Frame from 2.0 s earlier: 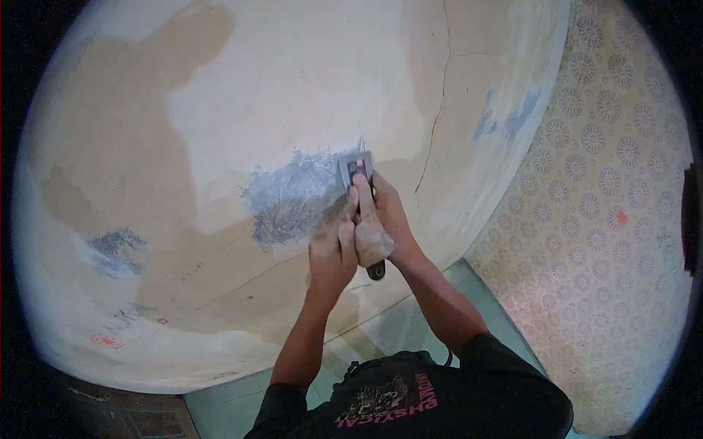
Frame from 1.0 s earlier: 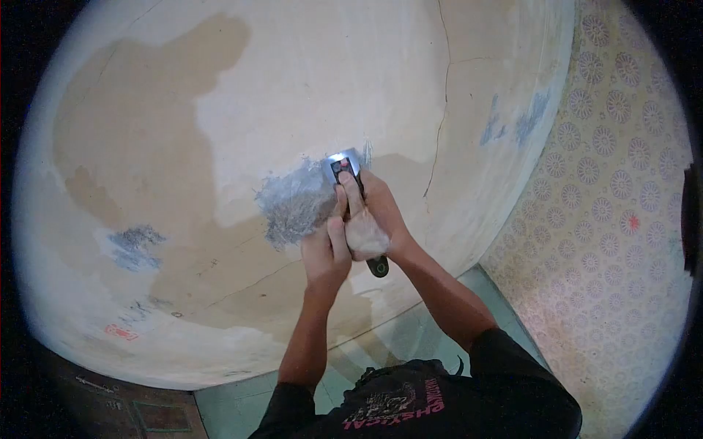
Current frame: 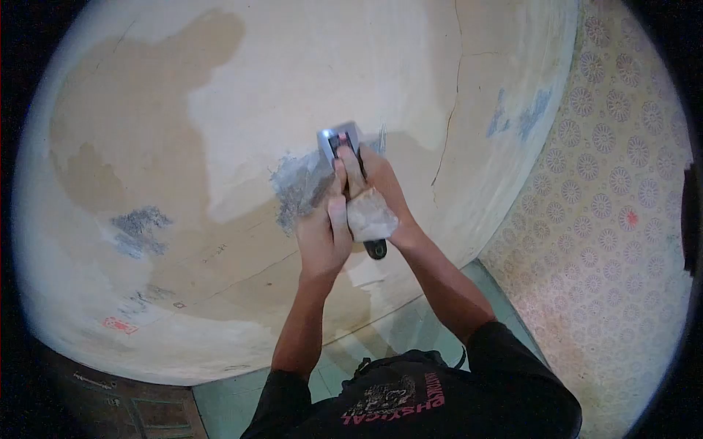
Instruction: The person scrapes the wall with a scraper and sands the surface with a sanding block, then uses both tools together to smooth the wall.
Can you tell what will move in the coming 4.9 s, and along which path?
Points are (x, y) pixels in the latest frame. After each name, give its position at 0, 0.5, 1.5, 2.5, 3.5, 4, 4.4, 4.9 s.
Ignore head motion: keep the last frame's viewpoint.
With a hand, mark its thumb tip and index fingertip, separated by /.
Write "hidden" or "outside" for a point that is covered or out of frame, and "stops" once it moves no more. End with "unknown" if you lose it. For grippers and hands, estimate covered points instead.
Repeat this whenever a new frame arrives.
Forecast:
metal scraper with black and green handle: (353, 173) (345, 181) (325, 176) (318, 168) (398, 346) (380, 304) (339, 293) (337, 319)
folded piece of sandpaper: (370, 216) (355, 222) (342, 217) (332, 199) (369, 339) (360, 343) (305, 327) (250, 296)
left hand: (337, 197)/(342, 167) (324, 205)/(328, 180) (307, 201)/(318, 178) (293, 183)/(307, 190) (353, 334)/(365, 334) (342, 338)/(357, 350) (295, 331)/(306, 332) (239, 304)/(238, 290)
right hand: (341, 156)/(347, 165) (335, 156)/(335, 169) (314, 158)/(320, 167) (304, 145)/(315, 152) (398, 353)/(391, 331) (391, 324)/(383, 300) (348, 310)/(337, 279) (355, 339)/(336, 316)

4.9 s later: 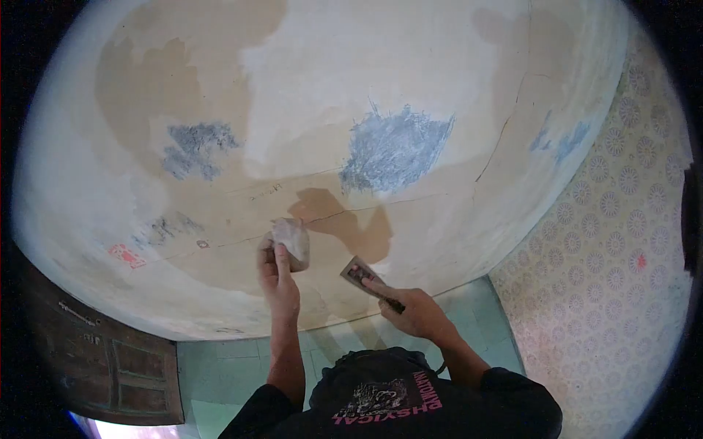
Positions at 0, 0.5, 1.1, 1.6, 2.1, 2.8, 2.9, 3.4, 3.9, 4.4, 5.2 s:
metal scraper with black and green handle: (371, 284) (383, 157) (368, 156) (368, 177) (367, 152) (354, 188) (354, 188) (352, 192) (342, 178) (351, 186) (347, 196)
folded piece of sandpaper: (291, 243) (304, 250) (293, 257) (311, 228) (319, 199) (293, 212) (294, 212) (294, 214) (295, 219) stops
left hand: (278, 248)/(280, 235) (312, 252)/(304, 231) (313, 253)/(303, 242) (319, 223)/(311, 184) (326, 207)/(305, 155) (302, 219)/(279, 169) (302, 218)/(282, 169) (304, 220)/(280, 170) (307, 222)/(282, 173) (307, 227)/(284, 180) (313, 221)/(285, 177)
right hand: (385, 307)/(370, 281) (382, 187)/(383, 150) (358, 184)/(359, 141) (361, 202)/(360, 161) (359, 187)/(360, 143) (343, 212)/(339, 175) (347, 210)/(339, 174) (340, 209)/(334, 174) (332, 205)/(322, 168) (338, 211)/(335, 179) (334, 208)/(329, 172)

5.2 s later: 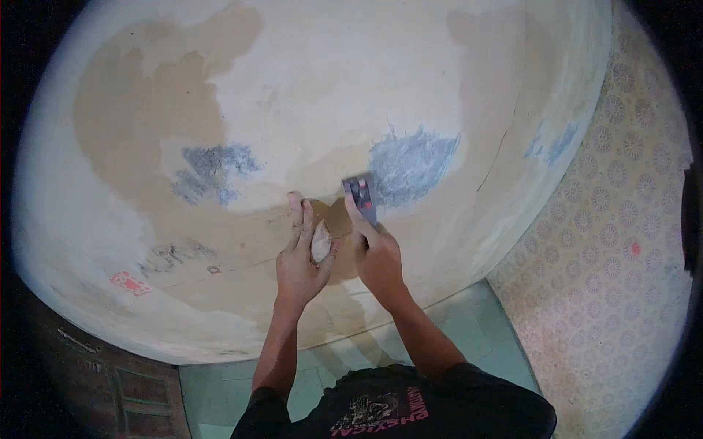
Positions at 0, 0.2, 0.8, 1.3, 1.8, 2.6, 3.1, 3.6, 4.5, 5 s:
metal scraper with black and green handle: (367, 215) (366, 219) (376, 209) (386, 201) (384, 195) (440, 174) (445, 204) (458, 196) (429, 220) (408, 319)
folded piece of sandpaper: (321, 243) (315, 245) (313, 255) (320, 254) (323, 253) (323, 255) (352, 263) (390, 264) (404, 304) (380, 323)
left hand: (333, 241)/(305, 199) (328, 246)/(300, 203) (327, 255)/(297, 210) (331, 256)/(297, 213) (333, 252)/(297, 210) (337, 258)/(303, 217) (362, 263)/(342, 228) (401, 264)/(393, 233) (416, 295)/(412, 289) (397, 314)/(384, 317)
right hand: (354, 227)/(350, 193) (353, 236)/(349, 201) (368, 232)/(363, 202) (375, 225)/(372, 189) (373, 219)/(368, 181) (432, 189)/(432, 167) (443, 206)/(443, 184) (450, 209)/(452, 184) (426, 234)/(421, 216) (411, 329)/(411, 300)

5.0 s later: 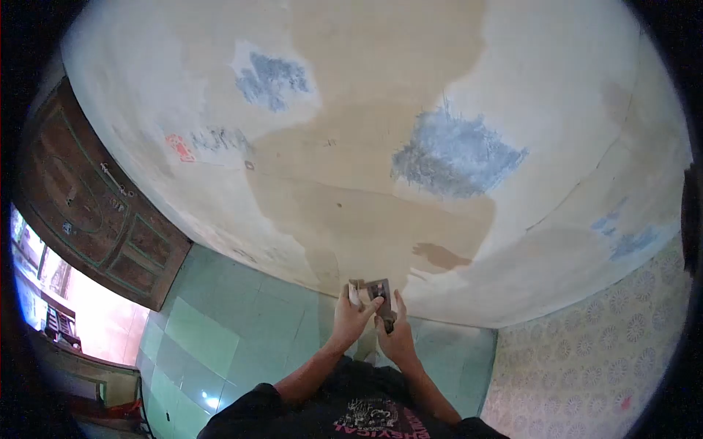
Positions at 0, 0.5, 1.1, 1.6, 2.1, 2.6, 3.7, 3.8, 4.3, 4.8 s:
metal scraper with black and green handle: (384, 307) (328, 287) (300, 184) (307, 180) (306, 164) (301, 178) stops
folded piece of sandpaper: (357, 293) (292, 259) (278, 181) (293, 169) (290, 153) (290, 163) (288, 156) (288, 156) (288, 153) (291, 151)
left hand: (376, 296)/(366, 291) (308, 252)/(313, 263) (291, 176)/(299, 182) (306, 160)/(310, 174) (304, 146)/(305, 159) (302, 157)/(301, 170) (300, 154)/(303, 164) (300, 152)/(306, 162) (301, 148)/(305, 161) (302, 146)/(308, 156)
right hand: (380, 319)/(400, 293) (330, 307)/(334, 308) (298, 197)/(295, 199) (309, 189)/(300, 196) (303, 176)/(300, 175) (299, 190)/(290, 192) (292, 183)/(281, 193) (292, 183)/(283, 192) (292, 180)/(281, 187) (294, 179)/(286, 185)

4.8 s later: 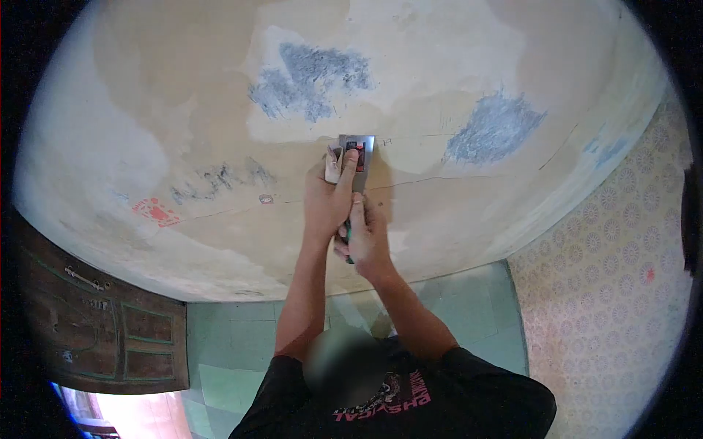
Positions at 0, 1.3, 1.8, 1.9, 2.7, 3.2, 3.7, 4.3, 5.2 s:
metal scraper with black and green handle: (355, 189) (356, 196) (355, 169) (358, 194) (365, 190) (364, 190) (361, 196) (361, 155) (368, 187)
folded piece of sandpaper: (334, 165) (334, 184) (331, 157) (338, 183) (332, 180) (335, 175) (336, 184) (329, 142) (339, 177)
left hand: (351, 155)/(353, 165) (351, 170)/(352, 185) (352, 147)/(352, 162) (354, 167)/(354, 175) (356, 168)/(357, 177) (354, 159)/(356, 171) (352, 170)/(353, 184) (351, 125)/(353, 141) (358, 164)/(360, 175)
right hand: (354, 195)/(342, 206) (361, 207)/(349, 220) (345, 205)/(353, 196) (362, 205)/(352, 216) (368, 202)/(356, 203) (368, 210)/(357, 218) (365, 213)/(353, 222) (366, 178)/(351, 186) (375, 206)/(363, 215)

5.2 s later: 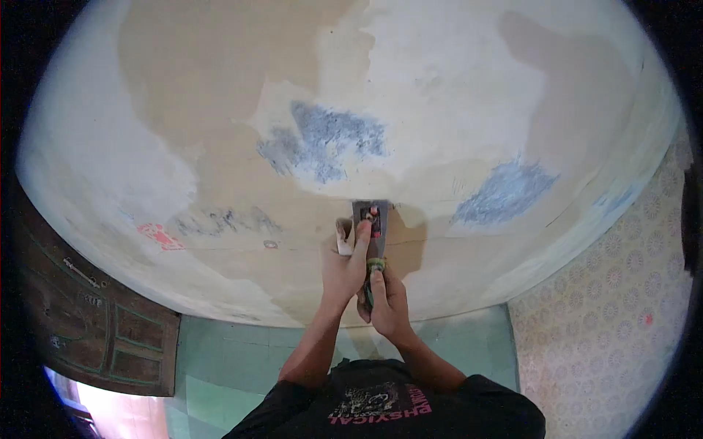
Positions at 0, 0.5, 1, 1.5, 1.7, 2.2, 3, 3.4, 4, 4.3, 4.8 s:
metal scraper with black and green handle: (373, 249) (377, 311) (376, 330) (422, 305) (430, 300) (390, 334) (412, 305) (378, 256) (362, 241) (361, 229) (360, 250)
folded piece of sandpaper: (345, 236) (345, 293) (331, 316) (310, 318) (325, 292) (298, 126) (377, 285) (325, 256) (339, 229) (336, 215) (341, 230)
left hand: (365, 226)/(366, 236) (362, 289)/(362, 297) (353, 311)/(351, 320) (318, 310)/(324, 318) (325, 297)/(323, 296) (292, 156)/(293, 146) (368, 286)/(372, 280) (346, 258)/(337, 237) (354, 227)/(349, 224) (356, 212)/(347, 212) (355, 227)/(347, 229)
right hand: (378, 269)/(365, 275) (381, 319)/(379, 333) (383, 340)/(389, 349) (425, 315)/(424, 326) (431, 311)/(428, 322) (394, 348)/(391, 356) (409, 313)/(401, 312) (374, 257)/(366, 263) (362, 235)/(349, 241) (361, 226)/(349, 232) (358, 246)/(348, 254)

